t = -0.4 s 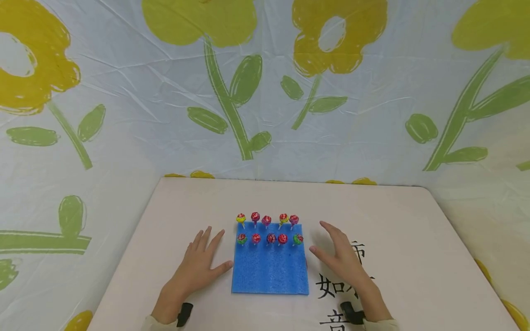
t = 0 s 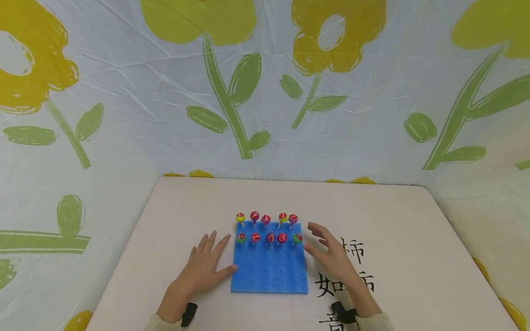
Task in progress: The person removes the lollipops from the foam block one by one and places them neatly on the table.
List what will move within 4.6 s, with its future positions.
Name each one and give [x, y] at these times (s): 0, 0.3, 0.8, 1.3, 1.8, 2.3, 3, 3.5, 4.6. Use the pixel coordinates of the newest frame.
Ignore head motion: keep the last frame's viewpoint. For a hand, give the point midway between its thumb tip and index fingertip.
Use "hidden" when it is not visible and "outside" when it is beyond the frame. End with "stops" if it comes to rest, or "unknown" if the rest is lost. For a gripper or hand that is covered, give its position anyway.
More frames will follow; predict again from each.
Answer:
green lollipop: [297, 240] [297, 240] [297, 239] [296, 240] [296, 239] [299, 235] [313, 227] [328, 222] [330, 219]
right hand: [314, 236] [309, 238] [306, 238] [305, 239] [306, 238] [309, 236] [325, 227] [340, 222] [340, 217]

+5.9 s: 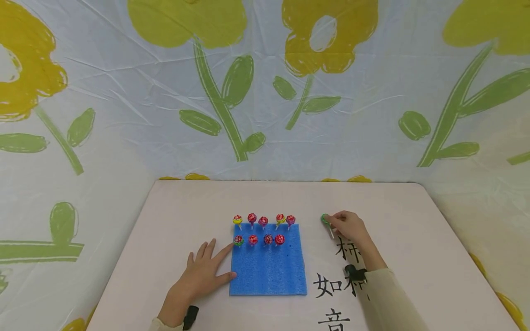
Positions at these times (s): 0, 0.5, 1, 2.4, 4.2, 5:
red lollipop: [279, 241] [279, 241] [279, 241] [280, 240] [313, 223] [341, 217]
right hand: [338, 219] [340, 219] [316, 227] [287, 240] [324, 220] [351, 213]

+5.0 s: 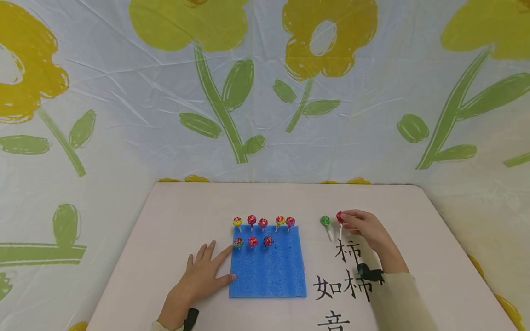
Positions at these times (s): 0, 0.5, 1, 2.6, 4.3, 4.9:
right hand: [350, 215] [347, 217] [345, 217] [337, 220] [278, 242] [282, 238]

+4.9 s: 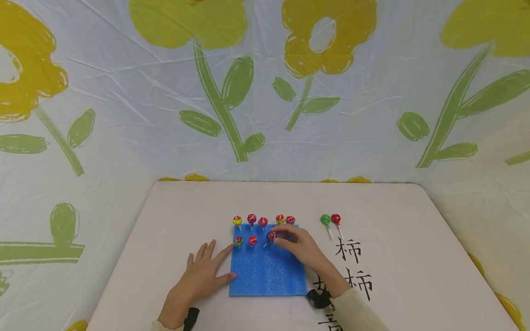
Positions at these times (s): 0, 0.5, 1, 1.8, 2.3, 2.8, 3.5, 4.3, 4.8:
purple lollipop: [271, 237] [292, 229] [328, 224] [347, 216] [345, 218] stops
right hand: [282, 237] [302, 228] [339, 221] [358, 211] [355, 215] [354, 216] [344, 219] [275, 241] [260, 244]

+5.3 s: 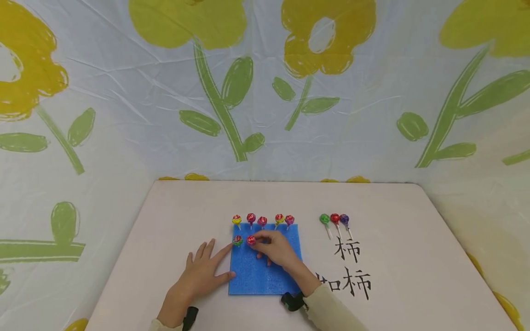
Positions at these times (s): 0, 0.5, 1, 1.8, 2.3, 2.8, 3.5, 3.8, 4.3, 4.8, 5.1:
pink lollipop: [251, 241] [257, 234] [281, 224] [342, 208] [355, 210] [353, 218] stops
right hand: [258, 243] [265, 238] [291, 230] [351, 214] [365, 215] [366, 223] [365, 225] [365, 224] [359, 218] [322, 223] [296, 228]

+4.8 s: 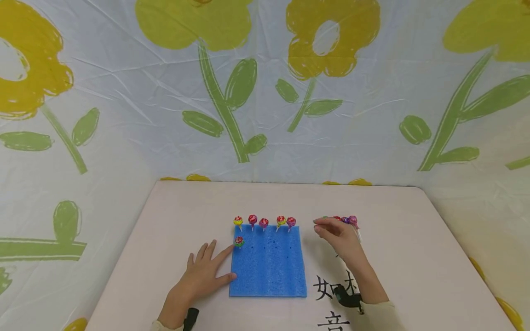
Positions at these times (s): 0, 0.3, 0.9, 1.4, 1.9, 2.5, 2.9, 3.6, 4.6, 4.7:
green lollipop: [239, 243] [239, 243] [239, 243] [238, 242] [239, 242] [239, 243] [237, 242] [252, 230] [333, 214] [340, 212]
right hand: [324, 225] [298, 229] [259, 239] [249, 244] [248, 245] [247, 246] [247, 245] [263, 235] [342, 221] [350, 219]

